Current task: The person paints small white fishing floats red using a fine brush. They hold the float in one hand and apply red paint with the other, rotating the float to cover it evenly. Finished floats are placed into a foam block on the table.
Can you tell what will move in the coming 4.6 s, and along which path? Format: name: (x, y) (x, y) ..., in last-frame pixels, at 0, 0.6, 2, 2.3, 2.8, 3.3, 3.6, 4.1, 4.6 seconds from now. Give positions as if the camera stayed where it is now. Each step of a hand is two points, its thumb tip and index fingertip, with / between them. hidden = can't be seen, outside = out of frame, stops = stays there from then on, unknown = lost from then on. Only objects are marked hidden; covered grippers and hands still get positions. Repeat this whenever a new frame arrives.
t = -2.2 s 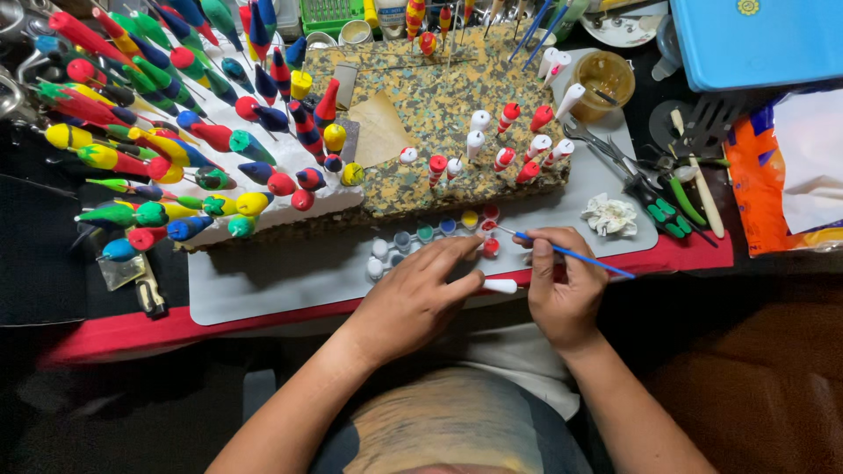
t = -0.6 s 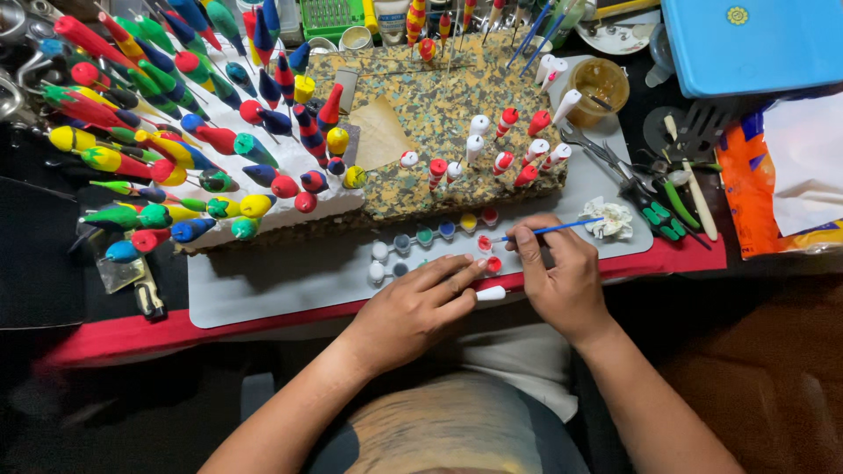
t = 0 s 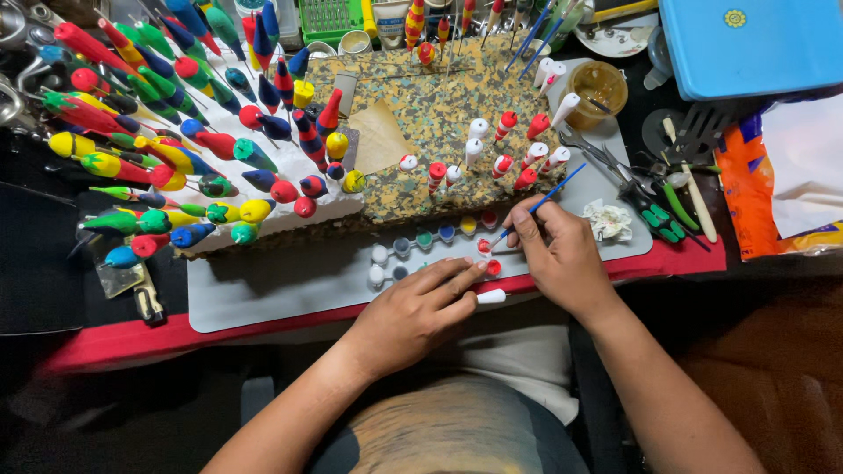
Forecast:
blue-handled fine paintbrush: (537, 205) (550, 208) (647, 361) (636, 366) (617, 381) (616, 388) (612, 391) (610, 397) (609, 399)
small white fishing float: (490, 298) (491, 298) (520, 289) (523, 288) (509, 284) (511, 285) stops
left hand: (475, 316)/(474, 306) (475, 314)/(474, 306) (506, 325)/(499, 331) (513, 332)/(515, 336) (511, 332)/(504, 333) (511, 334)/(506, 334) (511, 337)/(506, 337) stops
right hand: (519, 216)/(508, 236) (531, 213)/(521, 229) (617, 359)/(611, 347) (611, 361)/(599, 344) (588, 368)/(581, 352) (590, 376)/(579, 359) (583, 377)/(573, 360) stops

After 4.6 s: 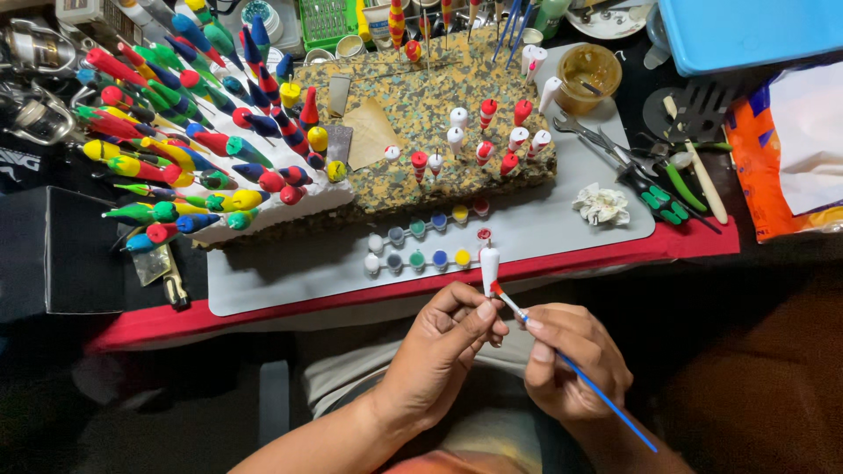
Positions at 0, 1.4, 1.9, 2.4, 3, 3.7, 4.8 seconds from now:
blue-handled fine paintbrush: (574, 367) (577, 376) (579, 372) (586, 379) (582, 375) (581, 386) (586, 274)
small white fishing float: (489, 269) (490, 272) (493, 274) (493, 273) (495, 275) (494, 275) (465, 245)
left hand: (491, 318)/(488, 318) (494, 322)/(487, 320) (494, 322)/(493, 319) (493, 320)/(496, 320) (496, 320)/(503, 322) (495, 318)/(501, 322) (461, 281)/(462, 282)
right hand: (546, 351)/(538, 335) (543, 359)/(535, 340) (553, 356)/(544, 339) (557, 360)/(548, 345) (554, 357)/(546, 341) (546, 361)/(536, 345) (553, 270)/(544, 264)

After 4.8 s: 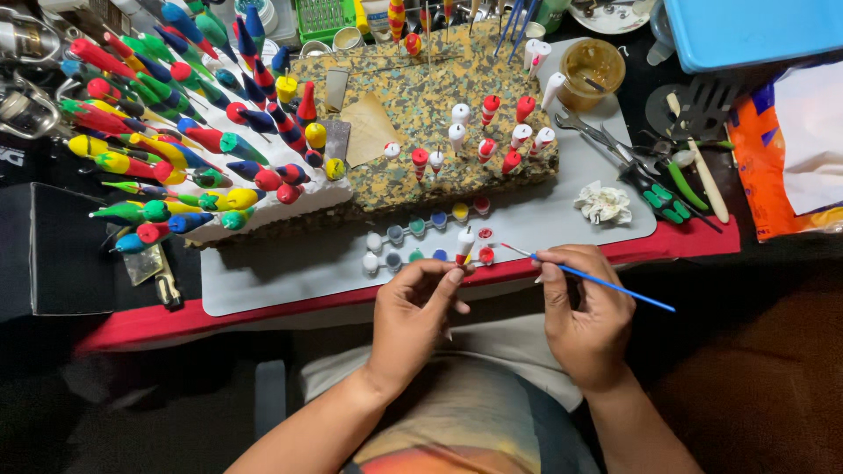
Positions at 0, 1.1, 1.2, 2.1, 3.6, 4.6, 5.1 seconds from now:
blue-handled fine paintbrush: (587, 276) (478, 229) (478, 229) (599, 262) (552, 365) (549, 364) (563, 373)
small white fishing float: (464, 245) (459, 240) (459, 240) (455, 248) (465, 265) stops
left hand: (460, 282)/(461, 282) (452, 274)/(459, 271) (451, 273)/(459, 270) (462, 293)/(469, 294) (472, 312)/(475, 313) stops
right hand: (554, 272)/(544, 265) (470, 245)/(469, 244) (471, 246)/(470, 245) (570, 262)/(573, 264) (522, 344)/(508, 330) (519, 344)/(511, 330) (526, 345)/(515, 333)

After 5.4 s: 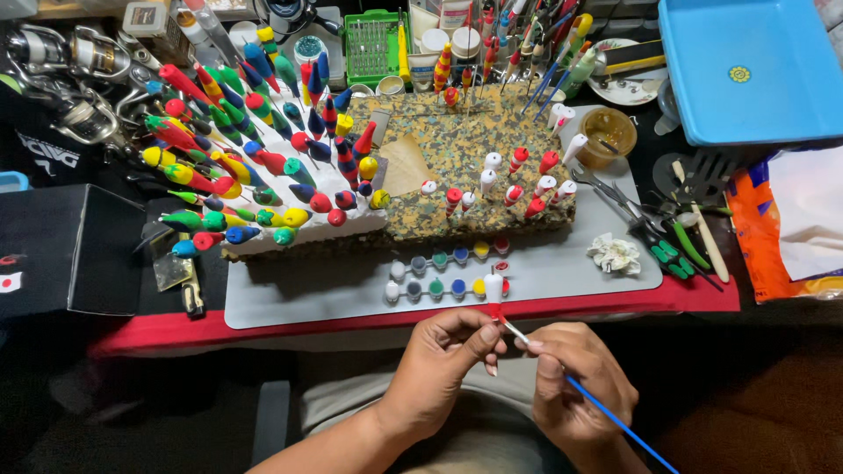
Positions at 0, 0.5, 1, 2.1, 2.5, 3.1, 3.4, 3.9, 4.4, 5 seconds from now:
blue-handled fine paintbrush: (587, 395) (582, 392) (577, 392) (572, 392) (573, 391) (576, 393) (570, 391) stops
left hand: (503, 339)/(504, 341) (499, 339)/(498, 341) (496, 336)/(495, 336) (495, 336)/(491, 334) stops
right hand: (551, 365)/(536, 356) (551, 365)/(537, 353) (543, 364)/(533, 355) (536, 365)/(527, 356) (538, 361)/(530, 349) (541, 361)/(533, 349) (534, 362)/(524, 351) (540, 366)/(531, 357) (534, 368)/(526, 362) (541, 371)/(530, 359)

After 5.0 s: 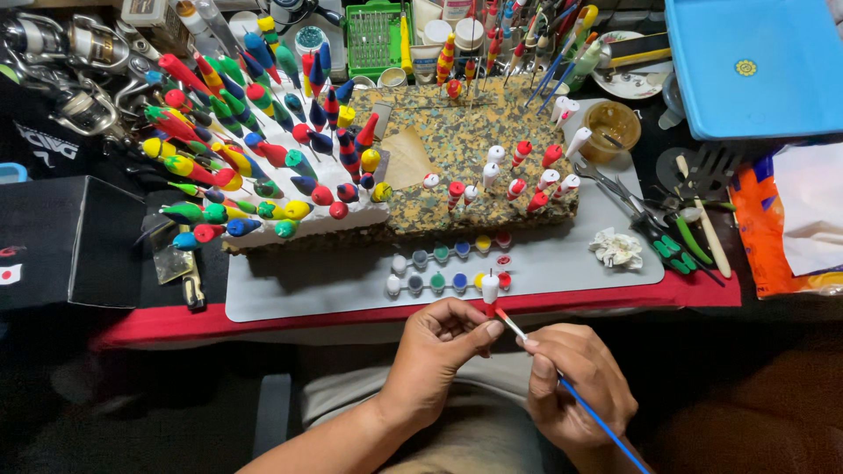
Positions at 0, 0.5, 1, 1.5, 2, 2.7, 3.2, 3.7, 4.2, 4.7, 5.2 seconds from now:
blue-handled fine paintbrush: (573, 392) (570, 395) (564, 396) (557, 393) (553, 391) (579, 391) (576, 396) (566, 397) (607, 389) (590, 379) (573, 385)
right hand: (545, 368)/(533, 356) (535, 365)/(528, 355) (531, 366)/(523, 355) (529, 366)/(521, 352) (529, 372)/(523, 357) (542, 361)/(532, 354) (535, 360)/(528, 351) (530, 368)/(522, 359) (568, 362)/(558, 349) (546, 351)/(539, 341) (532, 351)/(526, 346)

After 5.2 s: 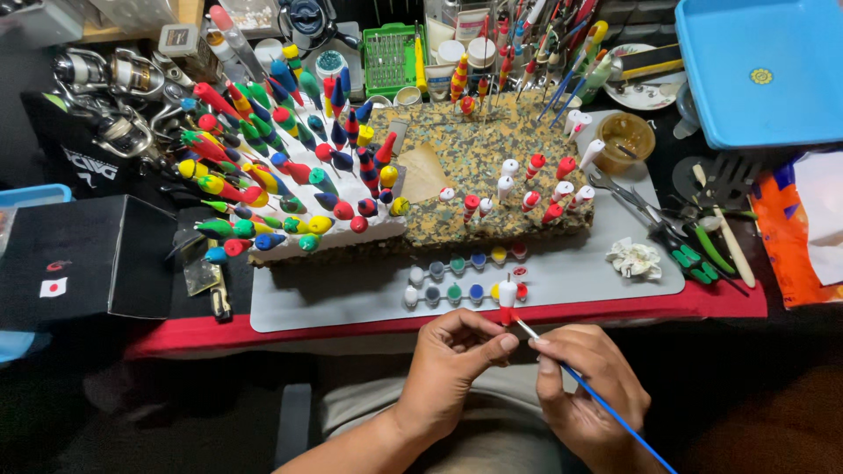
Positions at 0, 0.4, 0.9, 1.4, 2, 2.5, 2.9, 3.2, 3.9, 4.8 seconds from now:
blue-handled fine paintbrush: (593, 394) (591, 393) (580, 401) (598, 401) (582, 386) (608, 404) stops
left hand: (516, 348)/(503, 344) (514, 344)/(505, 337) (512, 344)/(503, 339) (512, 344)/(503, 341) (514, 348)/(508, 347) (520, 346)/(518, 344) stops
right hand: (550, 360)/(544, 355) (549, 363)/(541, 359) (538, 365)/(530, 358) (558, 365)/(549, 357) (568, 373)/(553, 361) (563, 368)/(555, 363) (571, 371)/(562, 363) (576, 370)/(562, 362) (560, 368)/(551, 363) (570, 368)/(560, 363)

